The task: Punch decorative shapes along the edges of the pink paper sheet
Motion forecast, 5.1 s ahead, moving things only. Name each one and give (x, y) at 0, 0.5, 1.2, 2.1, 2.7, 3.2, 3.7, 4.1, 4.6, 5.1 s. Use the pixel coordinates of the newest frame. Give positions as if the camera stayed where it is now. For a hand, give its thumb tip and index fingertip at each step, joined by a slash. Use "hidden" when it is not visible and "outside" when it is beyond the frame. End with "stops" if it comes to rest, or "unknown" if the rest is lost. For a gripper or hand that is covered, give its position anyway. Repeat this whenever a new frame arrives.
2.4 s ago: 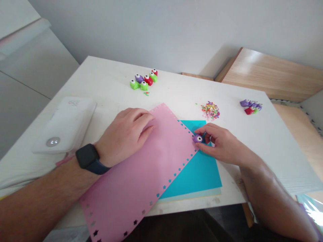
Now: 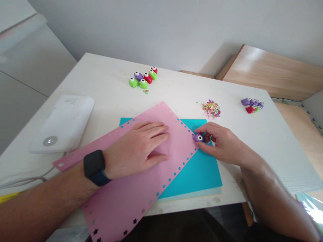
left hand: (167, 156)/(172, 136) (168, 156)/(171, 137) (167, 155)/(172, 141) (166, 154)/(172, 142) (166, 155)/(172, 141) (167, 155)/(173, 140) (178, 166)/(184, 141) (195, 177)/(202, 149) (196, 163)/(204, 140) (198, 167)/(204, 140)
right hand: (199, 143)/(195, 135) (199, 143)/(195, 135) (198, 142)/(194, 134) (198, 143)/(195, 134) (202, 134)/(207, 139) (199, 136)/(205, 143) stops

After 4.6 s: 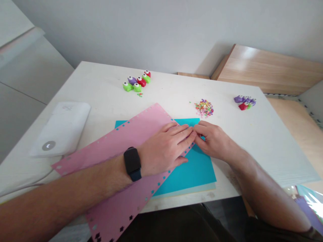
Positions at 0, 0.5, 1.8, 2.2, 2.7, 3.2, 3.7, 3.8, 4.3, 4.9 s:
left hand: (189, 160)/(197, 138) (191, 164)/(197, 138) (186, 165)/(186, 142) (185, 170)/(183, 145) (183, 170)/(183, 146) (182, 170)/(183, 146) (182, 169)/(182, 146) stops
right hand: (194, 135)/(199, 141) (193, 135)/(197, 141) (193, 134)/(197, 138) (193, 139)/(192, 137) (194, 138)/(191, 137) (194, 140)/(190, 135) (196, 138)/(194, 134) (197, 139)/(195, 135) (198, 142)/(194, 138) (198, 143)/(192, 139)

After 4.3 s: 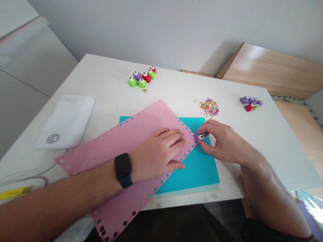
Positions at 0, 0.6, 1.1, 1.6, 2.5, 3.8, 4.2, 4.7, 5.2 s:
left hand: (185, 167)/(187, 144) (185, 166)/(186, 144) (185, 167)/(186, 143) (185, 166)/(186, 144) (185, 166)/(186, 145) (200, 170)/(203, 139) (199, 165)/(203, 139) (199, 163)/(202, 140) (197, 159)/(202, 136)

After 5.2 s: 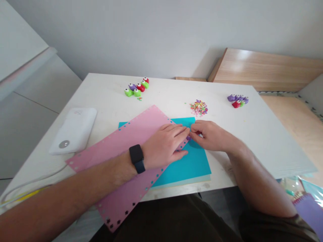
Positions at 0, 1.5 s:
small purple craft punch: (189, 136) (188, 127)
left hand: (187, 153)/(190, 132) (177, 164)/(179, 130)
right hand: (191, 134)/(198, 138) (187, 130)/(187, 129)

